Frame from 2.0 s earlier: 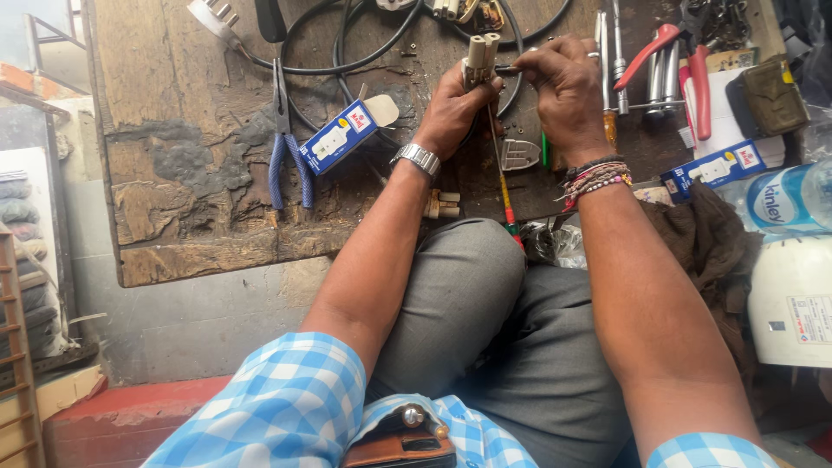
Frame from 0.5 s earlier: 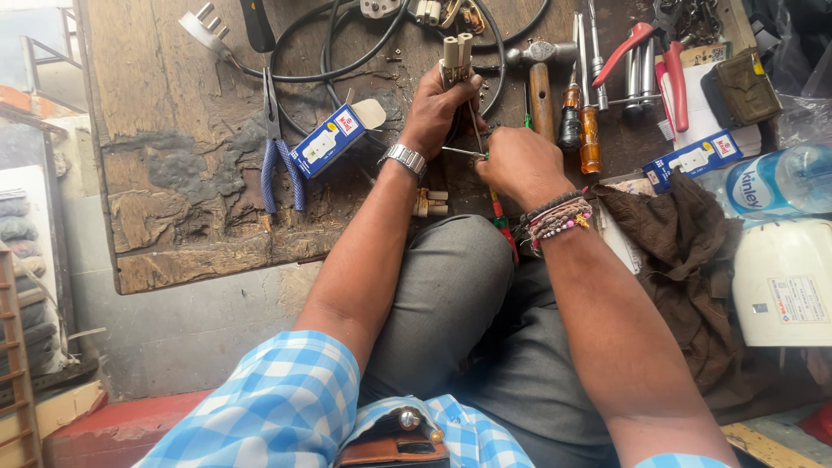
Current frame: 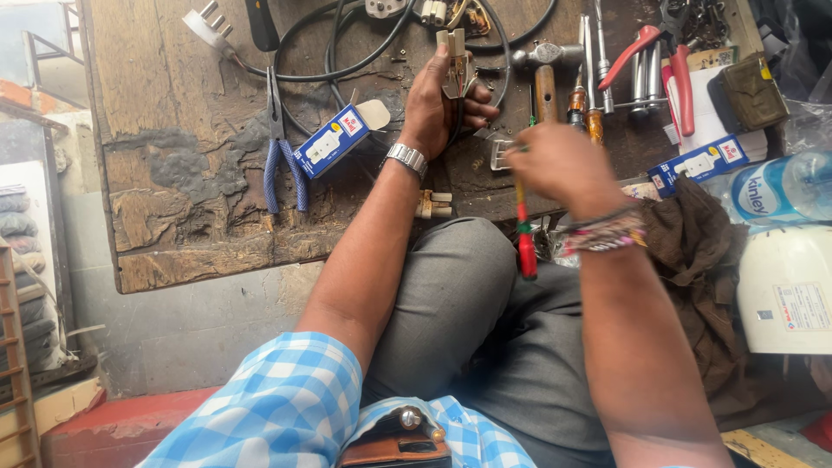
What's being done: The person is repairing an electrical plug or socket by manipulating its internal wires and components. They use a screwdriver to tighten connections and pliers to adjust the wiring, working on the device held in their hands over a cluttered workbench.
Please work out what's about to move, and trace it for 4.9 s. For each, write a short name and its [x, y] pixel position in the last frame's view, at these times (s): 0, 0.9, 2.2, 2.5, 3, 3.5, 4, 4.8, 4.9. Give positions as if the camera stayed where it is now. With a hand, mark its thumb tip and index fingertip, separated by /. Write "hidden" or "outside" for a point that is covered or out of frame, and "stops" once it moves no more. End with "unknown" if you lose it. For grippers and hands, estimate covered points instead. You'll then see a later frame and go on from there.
beige electrical connector with black cord: [454, 62] [465, 66] [479, 73] [481, 75] [478, 72] [478, 72] [477, 77] [464, 60] [460, 66]
long red-handled screwdriver: [521, 211] hidden [639, 113] stops
small green-handled screwdriver: [520, 147] [599, 66] [529, 77] [506, 92] [510, 100] [495, 100] [509, 96] [509, 98] [498, 100]
left hand: [439, 52]/[468, 60] [452, 60]/[469, 53] [465, 66]/[478, 51] [468, 68]/[481, 55] [466, 64]/[479, 48] [461, 65]/[479, 54] [464, 67]/[476, 45] [448, 33]/[456, 17] [443, 51]/[452, 35]
right hand: [508, 157]/[524, 160] [576, 56]/[588, 57] [503, 80]/[505, 77] [488, 93]/[493, 84] [487, 96]/[490, 96] [493, 89]/[479, 71] [506, 93]/[495, 88] [477, 99]/[491, 91] [467, 100]/[487, 86]

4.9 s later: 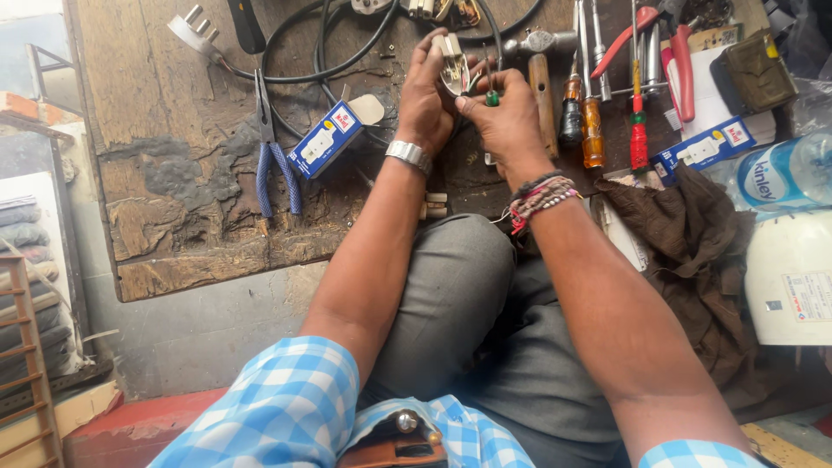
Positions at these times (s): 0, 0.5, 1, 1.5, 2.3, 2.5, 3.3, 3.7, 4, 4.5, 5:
beige electrical connector with black cord: [452, 64] [462, 66] [466, 70] [466, 71] [464, 71] [464, 73] [462, 70] [468, 76] stops
small green-handled screwdriver: [491, 97] [495, 97] [489, 91] [492, 88] [493, 92] [492, 91] [489, 88] [493, 92] [488, 93] [521, 106] [487, 100]
left hand: [434, 49]/[443, 33] [445, 45]/[454, 31] [452, 52]/[462, 34] [454, 53]/[462, 35] [451, 56]/[457, 33] [454, 57]/[460, 36] [445, 52]/[456, 33] [443, 51]/[462, 37] [431, 50]/[467, 40] [444, 55]/[460, 39] [453, 53]/[469, 38]
right hand: [460, 99]/[480, 83] [468, 102]/[466, 79] [464, 86]/[466, 94] [471, 85]/[469, 98] [471, 100]/[474, 93] [472, 97]/[477, 93] [468, 96]/[478, 92] [471, 100]/[484, 98] [466, 101]/[480, 98] [504, 107]/[514, 102] [470, 97]/[479, 95]

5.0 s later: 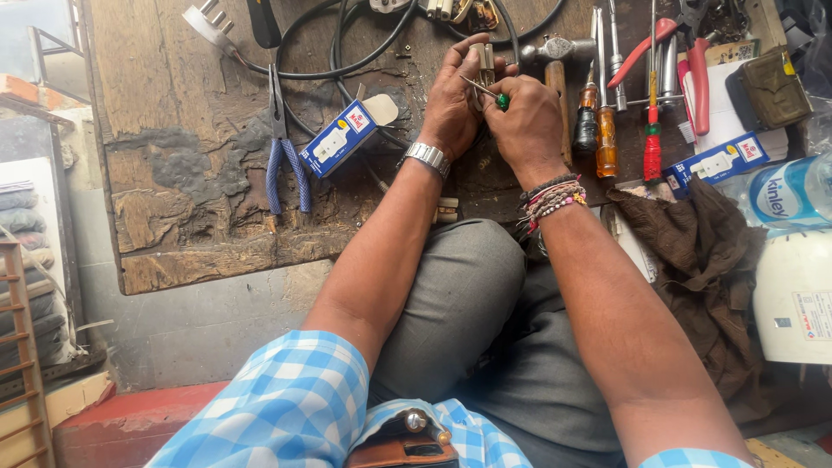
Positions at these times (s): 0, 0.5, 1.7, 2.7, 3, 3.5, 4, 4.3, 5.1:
small green-handled screwdriver: [502, 100] [504, 96] [521, 87] [527, 93] [542, 80] [521, 89] [520, 85] [519, 83] [524, 91]
right hand: [485, 96]/[494, 95] [487, 100]/[498, 97] [489, 88]/[491, 87] [504, 102]/[515, 88] [521, 86]/[533, 88] [506, 88]/[507, 84] [508, 73]/[519, 104] [512, 84]/[501, 81] [492, 89]/[505, 89]

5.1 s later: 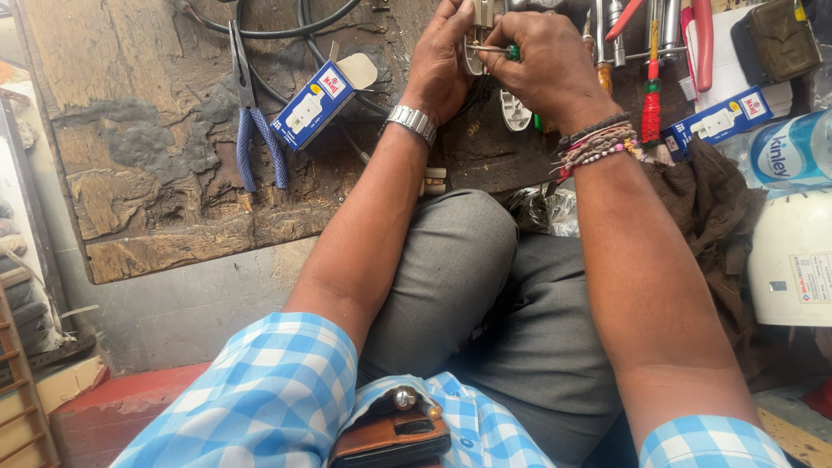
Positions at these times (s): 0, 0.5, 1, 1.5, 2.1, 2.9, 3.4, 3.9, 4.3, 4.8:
small green-handled screwdriver: [512, 52] [519, 58] [511, 58] [507, 57] [512, 57] [550, 13] [575, 23] [529, 24] stops
right hand: [478, 51]/[493, 51] [483, 62]/[491, 51] [476, 52]/[479, 59] [475, 55]/[483, 66] [481, 58]/[488, 60] [544, 31]/[546, 8] [552, 24]/[561, 11] [518, 17]/outside [515, 27]/[515, 8] [511, 29]/[511, 4]

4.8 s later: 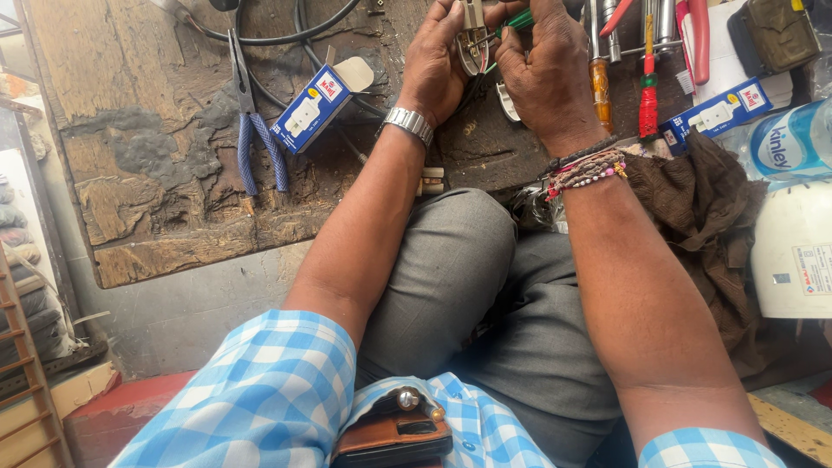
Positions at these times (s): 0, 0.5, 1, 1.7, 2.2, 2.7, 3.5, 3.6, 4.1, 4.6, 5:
long red-handled screwdriver: [649, 64] [649, 64] [649, 64] [647, 96] [614, 106] [561, 162] [462, 181] stops
small green-handled screwdriver: [515, 23] [513, 11] [518, 1] [591, 54] [636, 87] [581, 156] [472, 165] [472, 166] [543, 67] [505, 19] [503, 22]
right hand: [502, 26]/[500, 2] [489, 4]/outside outside/[491, 1] [659, 35]/[681, 16] [607, 109]/[612, 76] [551, 167]/[556, 151] [447, 169]/[452, 141] [452, 171]/[455, 153] [534, 76]/[530, 36] [501, 7]/outside [500, 14]/outside

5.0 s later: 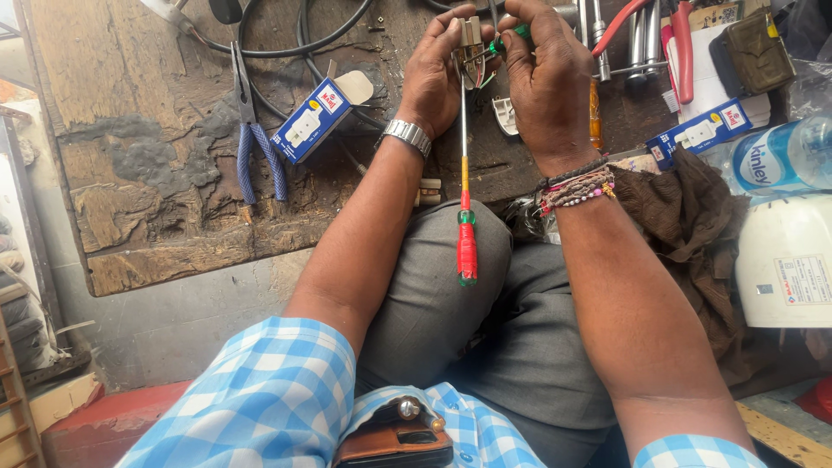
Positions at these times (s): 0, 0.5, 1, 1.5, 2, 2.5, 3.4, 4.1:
small green-handled screwdriver: [507, 40] [504, 41] [504, 41] [496, 39] [493, 31] [492, 28] [499, 39] [504, 42]
right hand: [504, 32]/[507, 5] [497, 32]/[500, 7] [497, 35]/[501, 7] [484, 35]/outside [484, 30]/outside [482, 34]/outside [492, 37]/[486, 7] [492, 42]/[489, 23]

